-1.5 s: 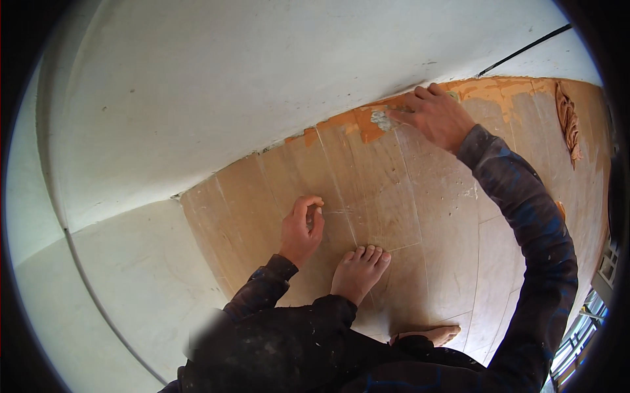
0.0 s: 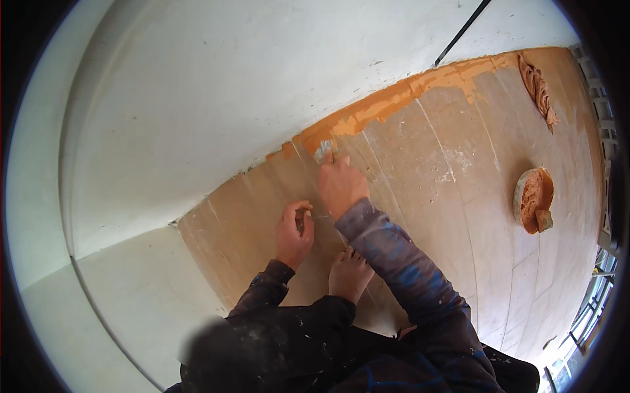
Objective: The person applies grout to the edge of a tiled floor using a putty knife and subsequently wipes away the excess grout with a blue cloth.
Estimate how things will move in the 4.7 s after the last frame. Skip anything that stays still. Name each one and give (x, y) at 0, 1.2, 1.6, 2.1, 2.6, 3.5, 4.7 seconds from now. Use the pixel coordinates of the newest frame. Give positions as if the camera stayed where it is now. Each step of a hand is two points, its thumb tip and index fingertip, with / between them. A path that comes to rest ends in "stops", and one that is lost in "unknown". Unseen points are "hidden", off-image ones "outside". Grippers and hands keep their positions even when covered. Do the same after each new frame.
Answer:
putty knife with green handle: (328, 157) (318, 165) (357, 170) (339, 178) (326, 189) (393, 189) (441, 203)
left hand: (307, 213)/(305, 204) (282, 183)/(280, 173) (309, 175)/(308, 158) (309, 156)/(303, 145) (283, 161)/(284, 153) (311, 147)/(295, 142) (351, 135)/(351, 118)
right hand: (329, 173)/(332, 153) (329, 189)/(325, 163) (359, 171)/(349, 163) (349, 207)/(349, 175) (338, 210)/(334, 179) (399, 215)/(401, 184) (435, 219)/(441, 202)

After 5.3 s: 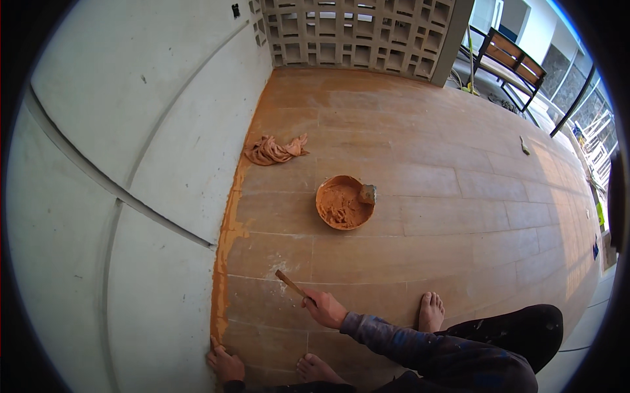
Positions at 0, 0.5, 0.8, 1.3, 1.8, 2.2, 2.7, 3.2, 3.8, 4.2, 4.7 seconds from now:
left hand: (231, 358)/(215, 343) (230, 376)/(219, 367) (230, 380)/(218, 372) (225, 368)/(215, 354) (222, 356)/(215, 347) (222, 360)/(220, 354) (230, 352)/(222, 340) (229, 342)/(225, 336) (221, 359)/(218, 348) (220, 330)/(216, 314) (221, 384)/(212, 367)
right hand: (307, 300)/(299, 291) (311, 300)/(307, 302) (317, 295)/(314, 299) (314, 300)/(311, 303) stops

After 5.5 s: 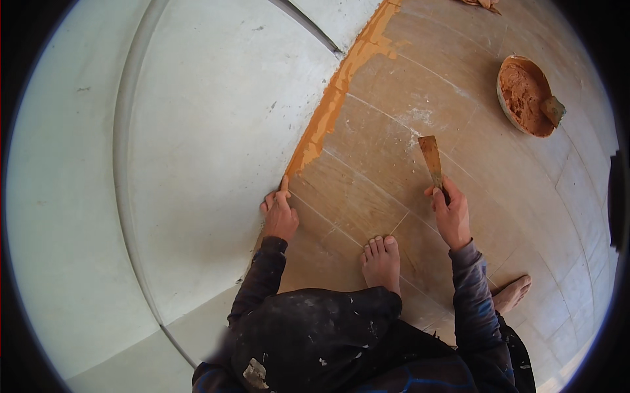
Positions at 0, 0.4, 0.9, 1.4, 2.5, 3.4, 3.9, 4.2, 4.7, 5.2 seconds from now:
putty knife with green handle: (436, 178) (441, 179) (451, 176) (477, 170) (527, 107) stops
left hand: (288, 209)/(287, 195) (320, 175)/(319, 149) (318, 142)/(316, 111) (297, 181)/(297, 157) (330, 202)/(311, 182) (296, 224)/(284, 209) (386, 46)/(389, 33) (381, 28)/(383, 22) (361, 50)/(361, 46) (350, 65)/(350, 62)
right hand: (438, 192)/(431, 183) (441, 193)/(435, 192) (449, 191)/(443, 188) (472, 185)/(469, 171) (587, 245)/(585, 204) unknown

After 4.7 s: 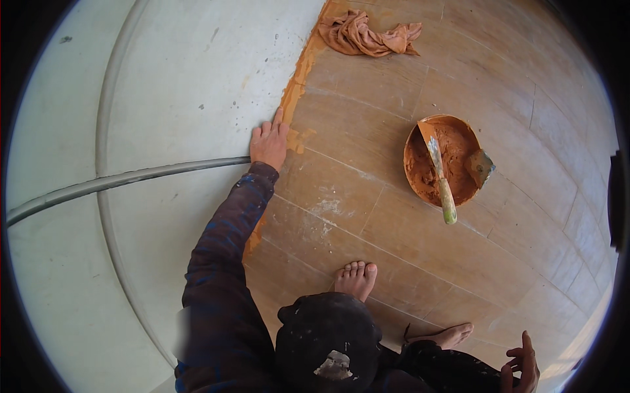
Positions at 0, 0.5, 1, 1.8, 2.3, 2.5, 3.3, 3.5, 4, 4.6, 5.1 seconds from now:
left hand: (279, 136)/(280, 131) (272, 154)/(272, 150) (270, 161)/(271, 156) (273, 158)/(272, 138) (279, 153)/(277, 139) (283, 161)/(276, 145) (286, 152)/(275, 132) (280, 154)/(272, 136) (315, 174)/(309, 154) (565, 241)/(564, 222) unknown
right hand: (510, 366)/(525, 330) (511, 374)/(527, 339) (512, 383)/(529, 350) (509, 385)/(530, 353) (512, 387)/(533, 356) (513, 386)/(532, 355) (517, 389)/(536, 359) (528, 377)/(543, 347) (557, 341)/(572, 316) (551, 291)/(555, 281) unknown

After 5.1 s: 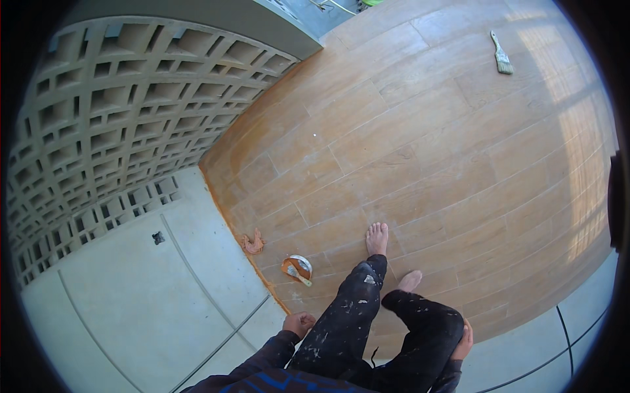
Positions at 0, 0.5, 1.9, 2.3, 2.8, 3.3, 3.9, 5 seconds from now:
left hand: (312, 323)/(313, 320) (353, 314)/(352, 304) unknown
right hand: (463, 327)/(461, 320) (516, 316)/(512, 310) unknown

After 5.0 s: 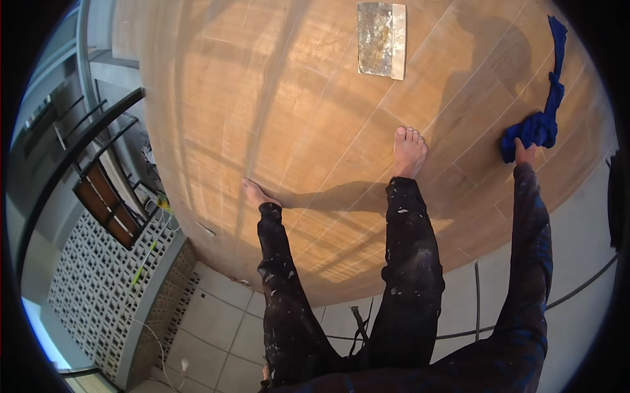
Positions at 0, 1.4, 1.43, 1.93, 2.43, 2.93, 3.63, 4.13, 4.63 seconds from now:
blue cloth: (537, 126) (181, 354) (181, 354) (183, 329) (183, 303) (194, 260) (200, 284) (200, 260) (202, 280)
left hand: (281, 293)/(276, 291) (187, 348)/(185, 343) (187, 348)/(186, 344) (195, 328)/(195, 323) (191, 303)/(193, 300) (197, 275)/(198, 274) (213, 284)/(213, 285) stops
right hand: (502, 141)/(515, 146) (171, 335)/(177, 336) (174, 337)/(178, 336) (174, 319)/(177, 317) (175, 296)/(174, 295) (187, 267)/(182, 264) (211, 283)/(212, 283) (186, 267)/(183, 265) (202, 277)/(199, 276)

